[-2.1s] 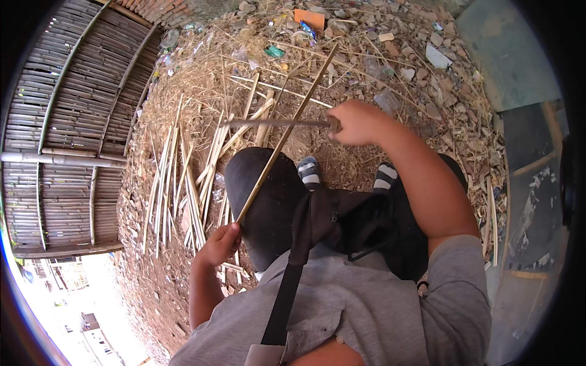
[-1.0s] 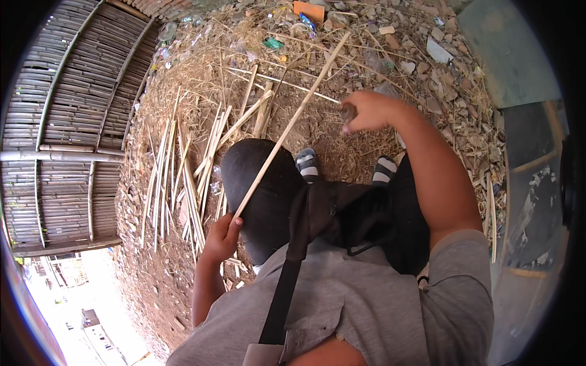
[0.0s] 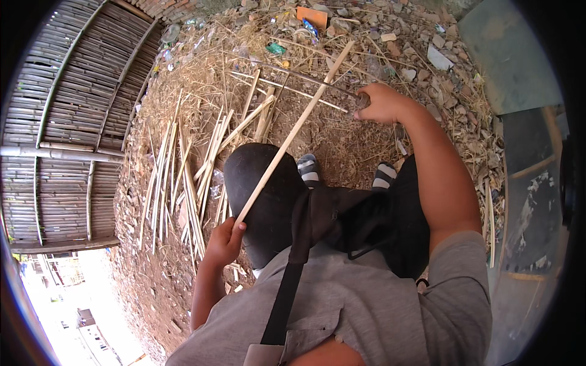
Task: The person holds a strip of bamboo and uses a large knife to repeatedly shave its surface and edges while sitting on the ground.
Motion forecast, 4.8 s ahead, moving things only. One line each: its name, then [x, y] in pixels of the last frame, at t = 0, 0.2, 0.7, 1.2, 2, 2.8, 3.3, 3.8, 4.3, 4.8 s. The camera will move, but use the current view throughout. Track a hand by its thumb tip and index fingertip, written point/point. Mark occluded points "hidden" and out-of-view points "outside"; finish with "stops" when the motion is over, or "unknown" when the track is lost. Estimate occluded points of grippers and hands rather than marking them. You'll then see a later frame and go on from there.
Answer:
large machete knife: [319, 81] [291, 138] [283, 158] [297, 136] [289, 134] [306, 103] [290, 129] [284, 146] [281, 151] [303, 121]
right hand: [356, 120]/[361, 111] [346, 142]/[349, 132] [341, 155]/[337, 137] [346, 145]/[346, 131] [341, 149]/[340, 129] [343, 133]/[345, 122] [337, 149]/[335, 127] [340, 149]/[341, 137] [339, 152]/[339, 138] [351, 134]/[355, 123]

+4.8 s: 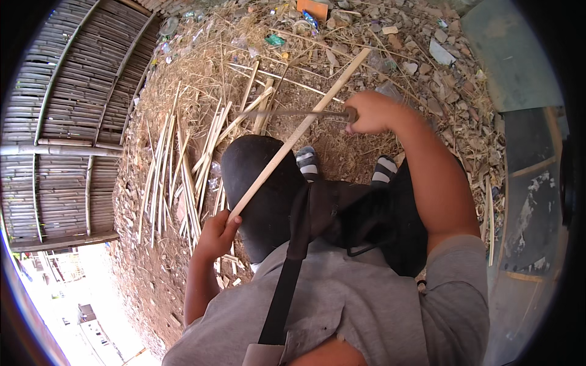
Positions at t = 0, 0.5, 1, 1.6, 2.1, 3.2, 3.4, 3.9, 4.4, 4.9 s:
long flat bamboo strip: [299, 133] [295, 131] [296, 131] [295, 131] [289, 126] [265, 116] [268, 116] [276, 124] [282, 127] [280, 120]
large machete knife: [302, 113] [317, 80] [323, 69] [305, 90] [312, 77] [265, 131] [270, 123] [264, 129] [272, 133] [292, 80]
left hand: [239, 217]/[231, 229] [240, 217]/[232, 227] [241, 216]/[231, 228] [242, 217]/[229, 228] [241, 220]/[230, 228] [227, 219]/[227, 223] [227, 217]/[226, 223] [231, 217]/[228, 226] stops
right hand: [352, 127]/[356, 116] [356, 119]/[358, 107] [355, 112]/[360, 104] [346, 121]/[351, 105] [348, 113]/[353, 94] [320, 139]/[325, 127] [324, 137]/[330, 124] [319, 143]/[325, 130] [326, 138]/[328, 126] [331, 115]/[334, 104]

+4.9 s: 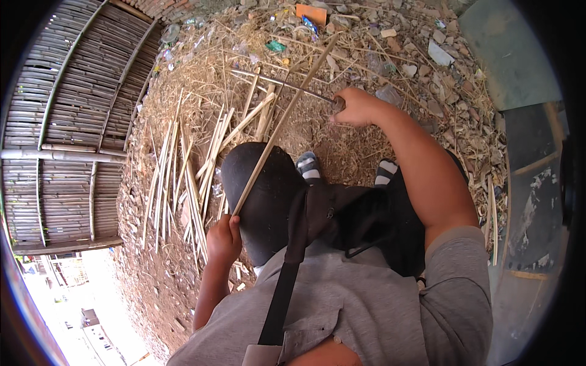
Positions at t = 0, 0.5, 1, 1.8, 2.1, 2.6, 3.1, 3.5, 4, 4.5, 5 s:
long flat bamboo strip: [280, 126] [286, 129] [285, 132] [289, 135] [290, 131] [287, 130] stops
large machete knife: [291, 86] [294, 90] [280, 122] [276, 115] [293, 87] [273, 121] [269, 152] [272, 150] [287, 132] [295, 83] [299, 75]
right hand: [330, 120]/[332, 109] [335, 120]/[339, 113] [332, 136]/[336, 126] [327, 136]/[331, 127] [332, 125]/[338, 116] [327, 140]/[328, 130] [324, 150]/[325, 139] [326, 149]/[327, 137] [335, 139]/[341, 127] [336, 114]/[343, 109] [336, 112]/[341, 100]

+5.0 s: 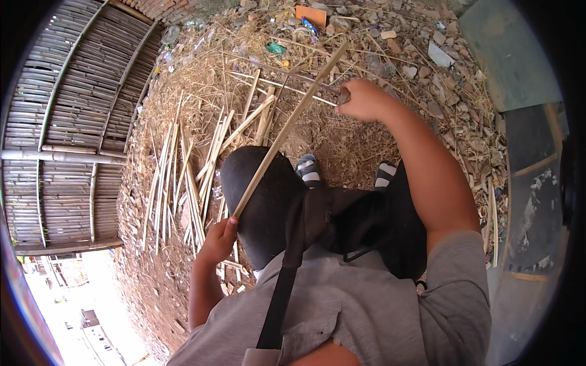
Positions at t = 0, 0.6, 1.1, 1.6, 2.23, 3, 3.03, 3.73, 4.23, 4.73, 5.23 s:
long flat bamboo strip: [287, 130] [285, 128] [298, 140] [295, 142] [291, 138] [290, 138] [291, 139] [288, 140] [286, 137] [287, 133] [291, 135]
large machete knife: [300, 78] [273, 141] [292, 125] [315, 83] [288, 130] [300, 91] [292, 104] [303, 92] [291, 102] [277, 134] [282, 144]
left hand: [233, 218]/[237, 235] [232, 218]/[235, 237] [236, 226]/[237, 247] stops
right hand: [337, 115]/[343, 103] [331, 137]/[331, 122] [345, 131]/[348, 120] [358, 115]/[364, 105] [343, 141]/[344, 122] [346, 121]/[349, 111] [342, 126]/[345, 116] [348, 118]/[354, 109] [339, 125]/[344, 116] [332, 139]/[334, 127] [338, 134]/[339, 122]

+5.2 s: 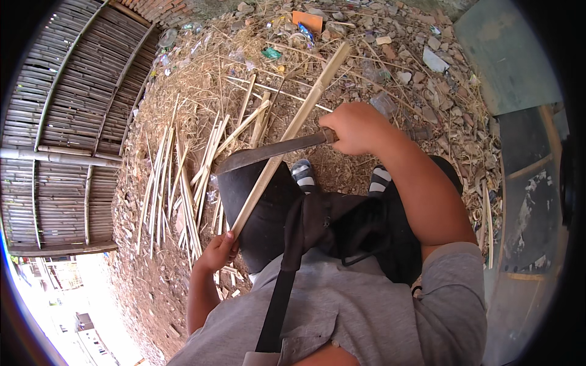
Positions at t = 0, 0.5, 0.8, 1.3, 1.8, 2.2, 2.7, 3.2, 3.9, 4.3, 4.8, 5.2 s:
large machete knife: [279, 148] [276, 152] [272, 142] [275, 153] [293, 120] [279, 144] [283, 133] [301, 88] [310, 86] [328, 72] [293, 102] [281, 118]
right hand: [335, 139]/[336, 127] [333, 146]/[334, 137] [326, 147]/[328, 137] [332, 143]/[331, 135] [340, 143]/[343, 132] [332, 144]/[336, 133] [332, 142]/[337, 133] [343, 113]/[348, 106] [348, 125]/[349, 110] [362, 109]/[366, 102] [341, 126]/[344, 114] [329, 133]/[338, 121]

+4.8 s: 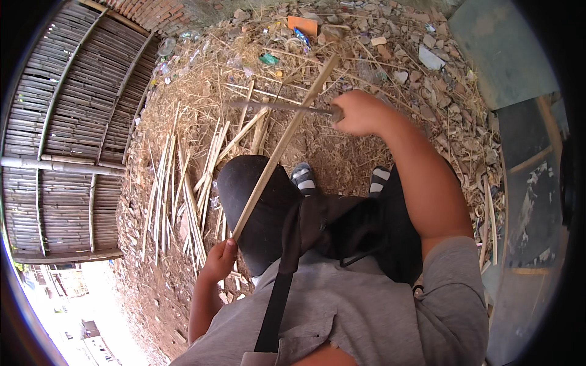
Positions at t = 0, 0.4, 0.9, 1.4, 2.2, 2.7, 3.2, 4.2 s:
long flat bamboo strip: [279, 149] [279, 146] [284, 147] [281, 146] [287, 141] [267, 134] [275, 141] [275, 142]
large machete knife: [288, 107] [277, 123] [272, 158] [293, 100] [322, 49] [273, 97] [264, 150] [266, 134]
left hand: [231, 240]/[235, 257] [235, 240]/[240, 257] [239, 236]/[239, 250] [235, 233]/[238, 251] [234, 237]/[232, 245] [237, 232]/[230, 246] [236, 230]/[232, 244] [240, 231]/[231, 241]
right hand: [337, 128]/[339, 116] [325, 136]/[333, 123] [321, 163]/[322, 148] [336, 127]/[342, 119] [320, 95]/[322, 96] [315, 128]/[321, 119] [318, 147]/[318, 140] [318, 162]/[321, 151]

